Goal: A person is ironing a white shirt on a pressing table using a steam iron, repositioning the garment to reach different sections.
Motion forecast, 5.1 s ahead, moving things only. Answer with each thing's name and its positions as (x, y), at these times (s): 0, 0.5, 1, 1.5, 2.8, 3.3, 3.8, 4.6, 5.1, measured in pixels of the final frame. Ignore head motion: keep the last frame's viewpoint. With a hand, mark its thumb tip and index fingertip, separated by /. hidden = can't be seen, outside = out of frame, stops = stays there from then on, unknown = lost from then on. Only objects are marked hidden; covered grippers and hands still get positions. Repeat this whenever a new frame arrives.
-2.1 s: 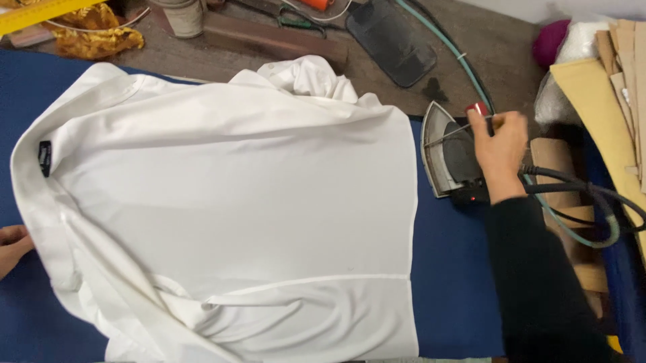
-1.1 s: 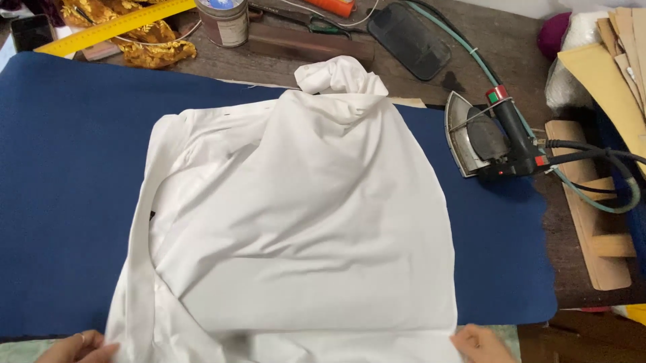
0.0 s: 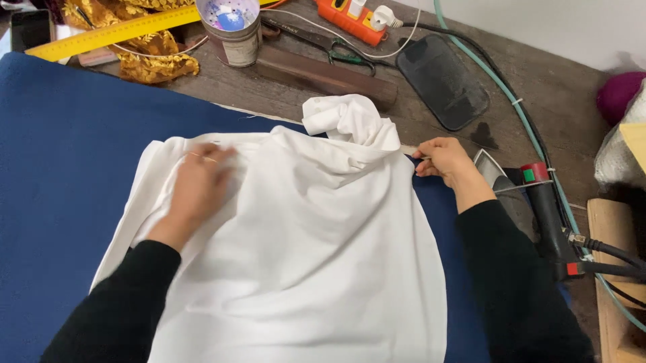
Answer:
white shirt: (288, 252) (280, 252) (280, 233) (276, 241) (277, 260) (261, 262) (250, 253) (250, 247) (237, 256)
left hand: (233, 171)/(236, 155) (301, 233)/(297, 221) (206, 144)/(200, 104) (200, 153)/(197, 123) (65, 290)/(49, 293) outside (92, 191)/(73, 185) (83, 180)/(51, 163) (154, 198)/(139, 172)
right hand: (419, 147)/(415, 150) (394, 164)/(398, 166) (456, 133)/(452, 143) (452, 154)/(459, 153) (448, 359)/outside (449, 356)/outside (435, 170)/(440, 168) (443, 162)/(449, 160) (383, 202)/(393, 188)

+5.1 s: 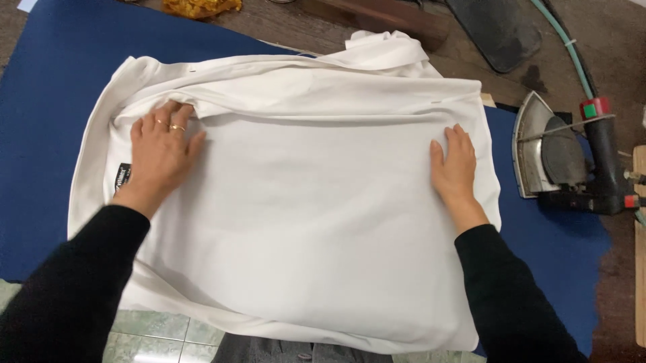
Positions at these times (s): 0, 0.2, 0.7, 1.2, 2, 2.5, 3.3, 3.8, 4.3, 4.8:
steam iron with black handle: (565, 156) (565, 156) (565, 156) (565, 156) (561, 178) (431, 273) (482, 258) (420, 246) (323, 233) (225, 222)
left hand: (205, 138)/(189, 111) (280, 192)/(276, 157) (192, 205)/(167, 167) (202, 223)/(170, 188) (224, 211)/(203, 176) (226, 207)/(209, 170) (300, 229)/(300, 193) (234, 219)/(219, 182) (155, 209)/(136, 179) (89, 209)/(68, 198)
right hand: (431, 145)/(442, 130) (357, 195)/(368, 163) (500, 246)/(529, 232) (574, 253)/(612, 237) (567, 140)/(580, 173) (413, 303)/(437, 280) (474, 267)/(495, 256) (400, 258)/(431, 253) (285, 247)/(325, 235) (166, 236)/(214, 219)

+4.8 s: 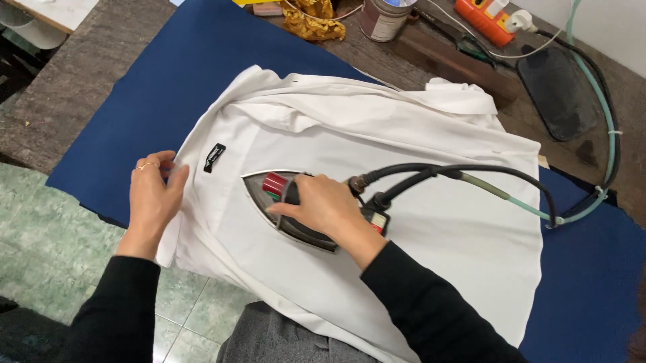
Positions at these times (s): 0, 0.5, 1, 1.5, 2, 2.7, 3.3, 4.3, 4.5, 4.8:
white shirt: (358, 212) (344, 209) (339, 200) stops
steam iron with black handle: (308, 209) (274, 206) (365, 219) (515, 251) (547, 257) (501, 228) (413, 190) (291, 143) (330, 155) (433, 190)
left hand: (187, 172)/(173, 159) (186, 167)/(175, 157) (266, 172)/(261, 142) (280, 164)/(266, 134) (280, 164)/(265, 136) (279, 157)/(271, 129) (269, 154)/(258, 128) (202, 134)/(207, 120) (249, 144)/(238, 119) (261, 150)/(244, 124)
right hand: (268, 206)/(303, 203) (237, 219)/(272, 203) (339, 221)/(366, 215) (504, 242)/(518, 247) (539, 256)/(548, 251) (486, 231)/(504, 223) (387, 195)/(420, 189) (257, 141)/(278, 129) (303, 155)/(324, 148) (410, 184)/(434, 186)

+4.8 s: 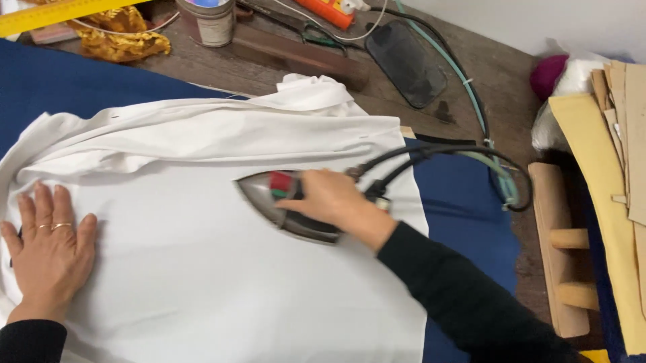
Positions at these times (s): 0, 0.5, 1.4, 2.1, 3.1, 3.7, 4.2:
white shirt: (212, 237) (212, 237) (218, 232) (243, 250) (254, 251) (262, 249) (264, 244)
steam iron with black handle: (301, 205) (433, 209) (477, 194) stops
left hand: (89, 217)/(59, 189) (94, 219)/(59, 191) (12, 256)/outside outside (149, 221)/(149, 213) (196, 201)/(188, 191) (215, 184)/(216, 175)
right hand: (274, 206)/(303, 198) (418, 192)/(439, 205) (464, 261)/(469, 263) (463, 320)/(463, 329) (361, 144)/(370, 144) (395, 135)/(403, 131) (390, 130)/(393, 129)

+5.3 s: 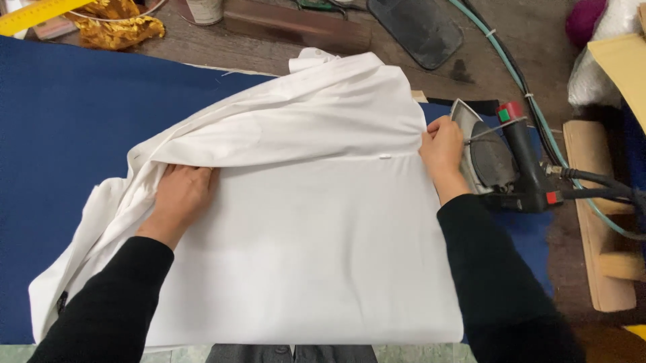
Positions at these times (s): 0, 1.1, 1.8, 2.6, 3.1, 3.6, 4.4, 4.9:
white shirt: (283, 217) (266, 226) (266, 226) (266, 226) (266, 226) (263, 227) (254, 242) (240, 245)
steam iron with black handle: (497, 159) (494, 163) (348, 219) (435, 183) (407, 189) (331, 193) (270, 206) (220, 215)
left hand: (217, 170)/(212, 165) (219, 193)/(216, 170) (204, 235)/(195, 208) (206, 230)/(196, 205) (229, 188)/(225, 167) (231, 175)/(225, 174) (119, 205)/(106, 192) (102, 203)/(92, 194)
right hand: (425, 135)/(431, 130) (499, 126)/(498, 146) (325, 220)/(357, 213) (419, 184)/(438, 174) (396, 190)/(414, 176) (303, 187)/(346, 188) (230, 190)/(280, 193) (179, 201)/(233, 200)

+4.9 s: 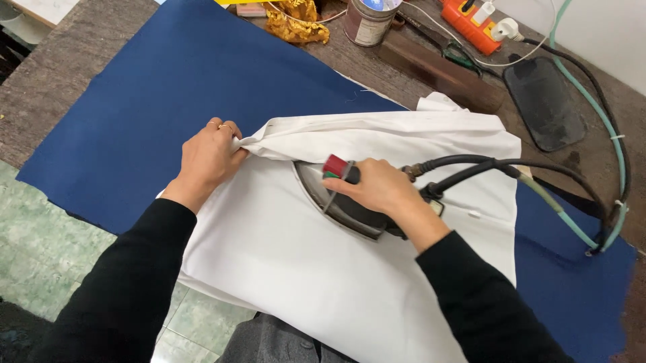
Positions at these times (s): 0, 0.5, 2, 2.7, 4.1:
white shirt: (343, 232) (342, 231) (334, 230) (325, 221) (363, 221)
steam iron with black handle: (353, 200) (329, 191) (292, 192) (268, 179) (348, 285)
left hand: (241, 152)/(236, 142) (231, 169)/(213, 153) (203, 144)/(191, 137) (174, 127)/(157, 124) (464, 192)/(480, 198)
right hand: (321, 175)/(362, 192) (295, 163)/(335, 180) (258, 169)/(300, 183) (227, 162)/(273, 172) (306, 269)/(317, 281)

